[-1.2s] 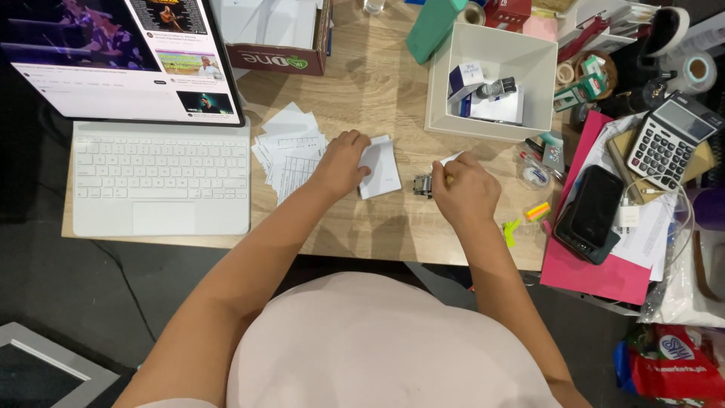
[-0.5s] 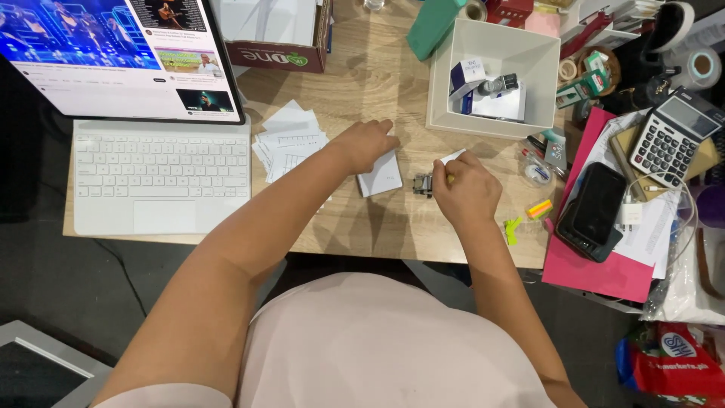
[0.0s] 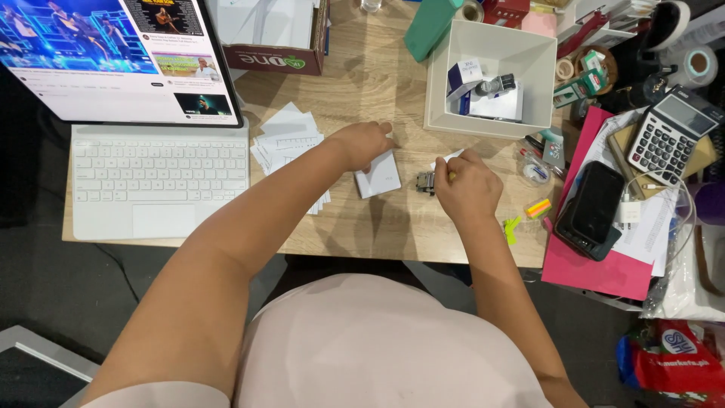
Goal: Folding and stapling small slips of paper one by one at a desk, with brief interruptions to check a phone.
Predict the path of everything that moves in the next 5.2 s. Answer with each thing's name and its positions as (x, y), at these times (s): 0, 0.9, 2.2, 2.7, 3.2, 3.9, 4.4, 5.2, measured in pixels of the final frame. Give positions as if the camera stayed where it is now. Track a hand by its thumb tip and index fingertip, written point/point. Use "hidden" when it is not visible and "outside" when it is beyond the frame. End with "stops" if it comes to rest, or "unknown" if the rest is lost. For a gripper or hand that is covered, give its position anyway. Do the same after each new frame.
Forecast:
metal numbering stamp with gold knob: (435, 181) (447, 181) (427, 178) (377, 181) (375, 178) (440, 169) stops
white paper slip: (378, 172) (374, 163) (292, 176) (290, 167) stops
left hand: (363, 170)/(387, 147) (363, 167)/(373, 141) (271, 205)/(285, 189) (364, 168)/(358, 140) (361, 168)/(361, 141) (361, 156)/(385, 133) (360, 170)/(379, 135) (362, 170)/(378, 137)
right hand: (439, 163)/(446, 178) (387, 169)/(393, 148) (426, 157)/(442, 169) (375, 163)/(388, 173) (377, 165)/(390, 174) (432, 159)/(445, 151) (401, 158)/(394, 141) (390, 156)/(391, 141)

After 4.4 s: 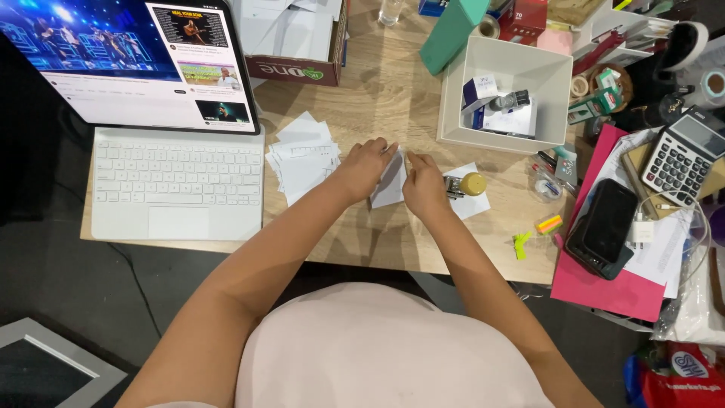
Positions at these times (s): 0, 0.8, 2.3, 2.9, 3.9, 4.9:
metal numbering stamp with gold knob: (463, 185) (463, 185) (399, 196) (398, 201) (399, 188) (445, 182)
white paper slip: (390, 178) (389, 174) (319, 191) (302, 188) hidden hidden
white paper slip: hidden hidden (381, 175) (387, 177) (308, 180) (311, 180)
left hand: (374, 180)/(393, 147) (375, 180)/(393, 149) (327, 202)/(320, 182) (377, 184)/(378, 156) (349, 206)/(349, 182) (380, 177)/(383, 147)
right hand: (414, 170)/(408, 153) (404, 168)/(405, 153) (400, 172)/(413, 185) (404, 176)/(417, 189) (408, 171)/(417, 183) (446, 164)/(454, 182)

